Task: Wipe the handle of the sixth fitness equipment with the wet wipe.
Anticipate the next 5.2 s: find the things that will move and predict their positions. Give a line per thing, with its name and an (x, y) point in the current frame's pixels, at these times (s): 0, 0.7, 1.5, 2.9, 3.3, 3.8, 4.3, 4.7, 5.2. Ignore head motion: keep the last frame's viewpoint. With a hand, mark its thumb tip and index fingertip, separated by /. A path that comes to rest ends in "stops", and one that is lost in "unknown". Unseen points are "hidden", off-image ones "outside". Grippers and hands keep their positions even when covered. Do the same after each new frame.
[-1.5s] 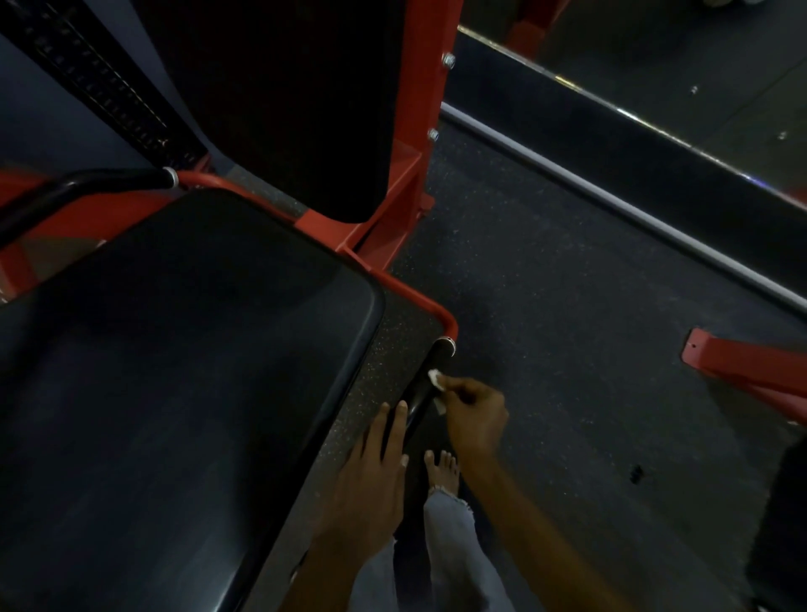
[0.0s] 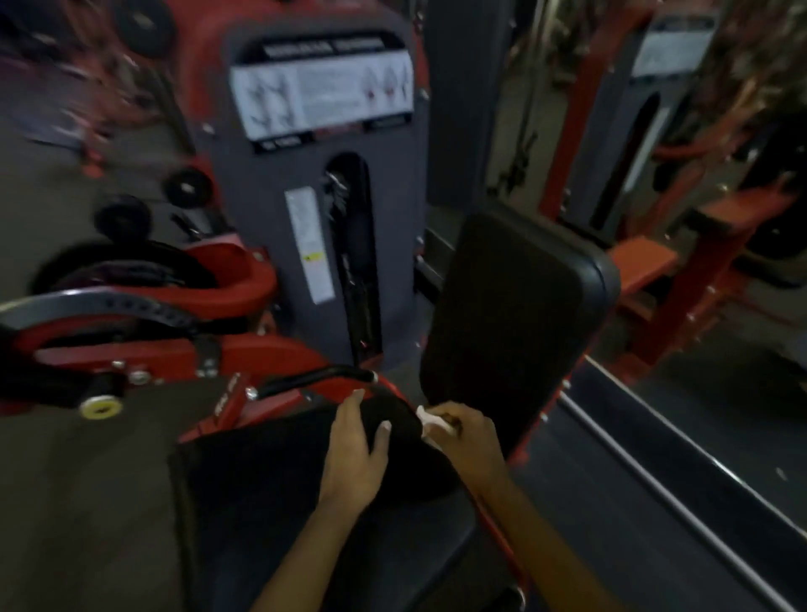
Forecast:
white wet wipe: (432, 421) outside outside outside outside outside outside outside outside
left hand: (383, 420)/(360, 385) outside unknown
right hand: (425, 422)/(425, 425) outside outside outside outside outside outside outside outside

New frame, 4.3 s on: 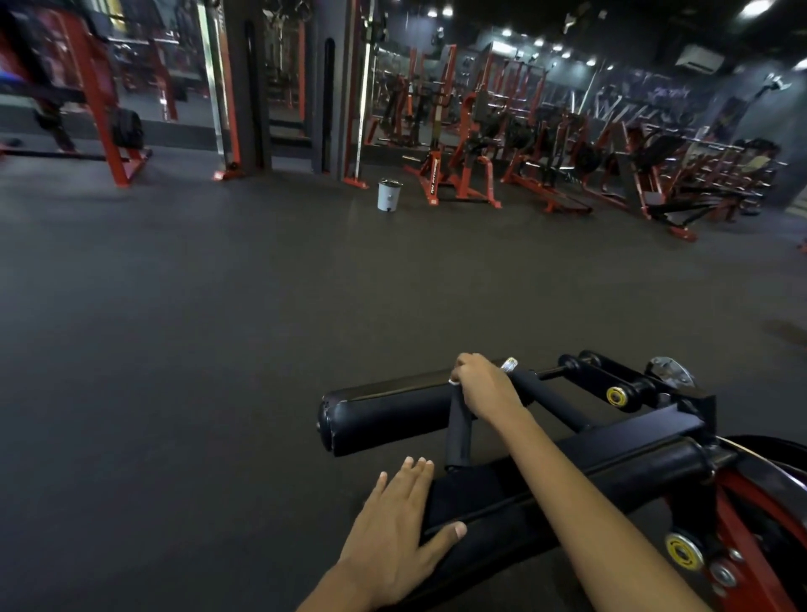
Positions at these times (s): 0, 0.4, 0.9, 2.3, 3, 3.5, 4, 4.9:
white wet wipe: (454, 380) (449, 427) (459, 371) hidden hidden (477, 393) (486, 415) (477, 457)
right hand: (468, 380)/(454, 379) (463, 433)/(448, 433) (471, 372)/(459, 373) (438, 441)/(428, 449) (451, 454)/(439, 458) (476, 388)/(472, 392) (490, 403)/(495, 413) (477, 453)/(478, 460)

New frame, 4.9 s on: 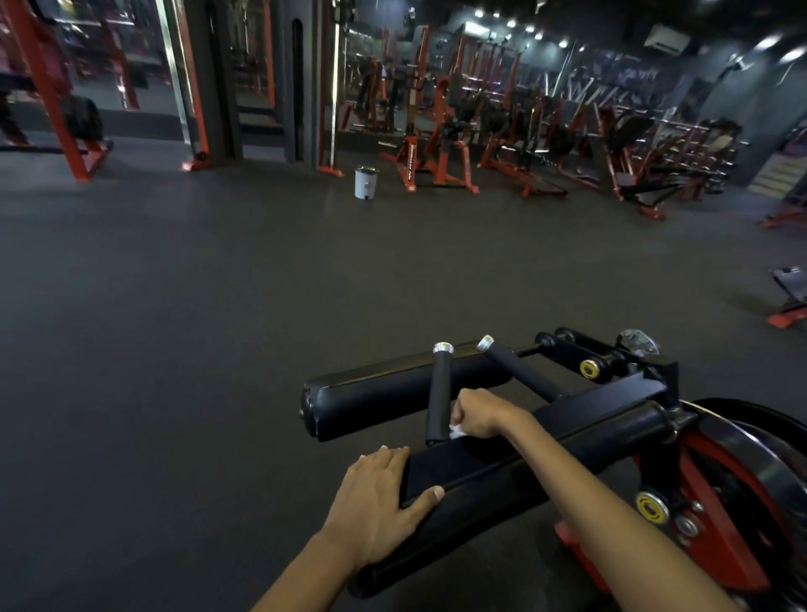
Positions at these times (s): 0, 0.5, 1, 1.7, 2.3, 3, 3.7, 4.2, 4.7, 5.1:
white wet wipe: (456, 430) (477, 357) (383, 251) (357, 189) (479, 211) (556, 342) (541, 364) (544, 352) (519, 339) (552, 362)
left hand: (442, 485)/(413, 437) (399, 340)/(392, 303) (317, 243)/(324, 216) (321, 177)/(325, 167) (454, 191)/(470, 187) (560, 294)/(589, 300) (582, 387)/(610, 396) (585, 381)/(635, 403) (584, 381)/(635, 400) (591, 378)/(639, 396)
right hand: (456, 426)/(458, 433) (484, 353)/(473, 357) (378, 251)/(375, 249) (356, 187)/(360, 190) (478, 213)/(479, 215) (551, 341)/(558, 342) (534, 363)/(535, 362) (540, 351)/(545, 353) (520, 331)/(511, 344) (547, 360)/(555, 363)

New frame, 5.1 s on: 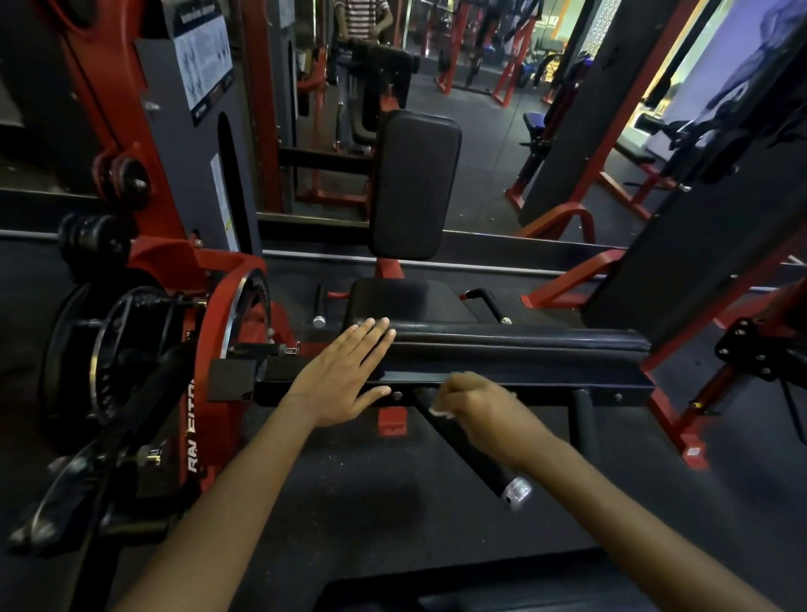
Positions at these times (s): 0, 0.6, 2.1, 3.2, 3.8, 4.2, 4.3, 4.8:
white wet wipe: (440, 411) hidden (476, 425) (517, 462) (520, 464) (522, 466) (522, 466) (686, 420)
left hand: (388, 385)/(384, 329) (381, 386)/(380, 328) (415, 384)/(397, 325) (417, 383)/(398, 325) (417, 382)/(397, 325) (417, 383)/(399, 327) (422, 380)/(405, 328) (631, 396)/(625, 338)
right hand: (443, 418)/(431, 413) (491, 522)/(504, 525) (471, 431)/(471, 428) (515, 469)/(510, 462) (449, 416)/(435, 421) (506, 467)/(475, 473) (515, 457)/(497, 470) (698, 422)/(693, 416)

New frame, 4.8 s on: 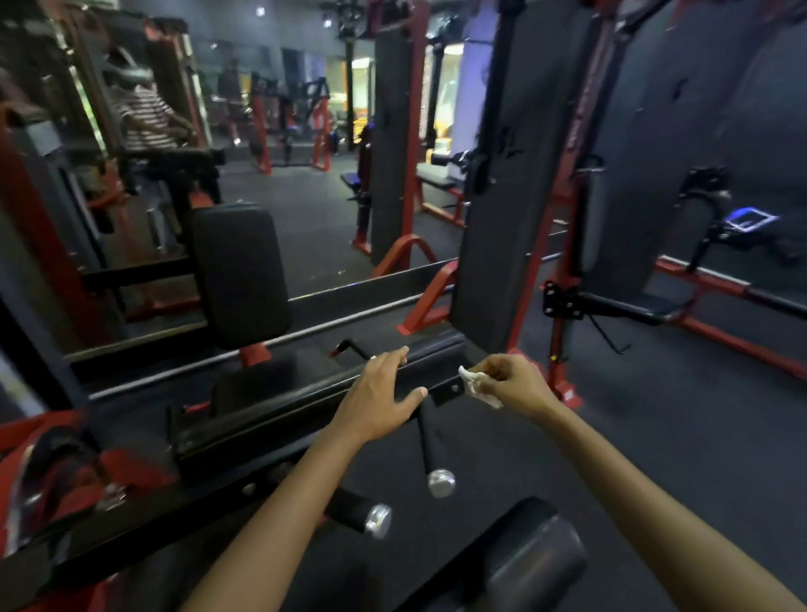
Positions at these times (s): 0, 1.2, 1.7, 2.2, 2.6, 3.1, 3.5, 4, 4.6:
white wet wipe: (479, 386) (708, 287) (575, 221) (518, 191) (493, 169) (490, 150) (481, 152) (477, 155) (483, 152)
left hand: (433, 386)/(416, 343) (641, 271)/(626, 255) (541, 229)/(529, 220) (492, 198)/(483, 193) (470, 169)/(464, 165) (476, 132)/(478, 119) (488, 134)/(495, 118) stops
right hand: (487, 383)/(481, 381) (700, 278)/(696, 277) (573, 222)/(571, 218) (518, 189)/(513, 184) (494, 167)/(489, 163) (489, 153)/(487, 148) (481, 156)/(479, 153) (479, 157)/(475, 156) (486, 155)/(482, 151)

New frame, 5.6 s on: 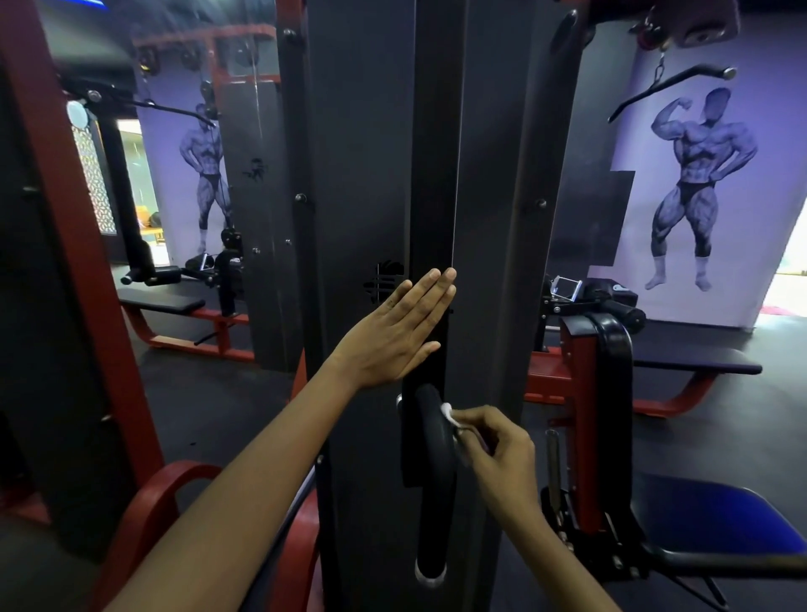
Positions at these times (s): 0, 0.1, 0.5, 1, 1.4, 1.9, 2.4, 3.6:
white wet wipe: (453, 420) (454, 448) (440, 392) (412, 407) (423, 426) (438, 452) (453, 477) (459, 484)
left hand: (440, 336)/(446, 283) (438, 337)/(444, 283) (439, 338)/(445, 283) (433, 333)/(445, 283) (431, 330)/(447, 285) (434, 329)/(449, 284) (456, 401)/(474, 381) (458, 423)/(471, 414)
right hand: (460, 434)/(450, 422) (461, 458)/(455, 452) (449, 400)/(440, 387) (425, 418)/(416, 413) (421, 487)/(421, 484) (428, 434)/(427, 436) (457, 488)/(447, 464) (466, 513)/(460, 484)

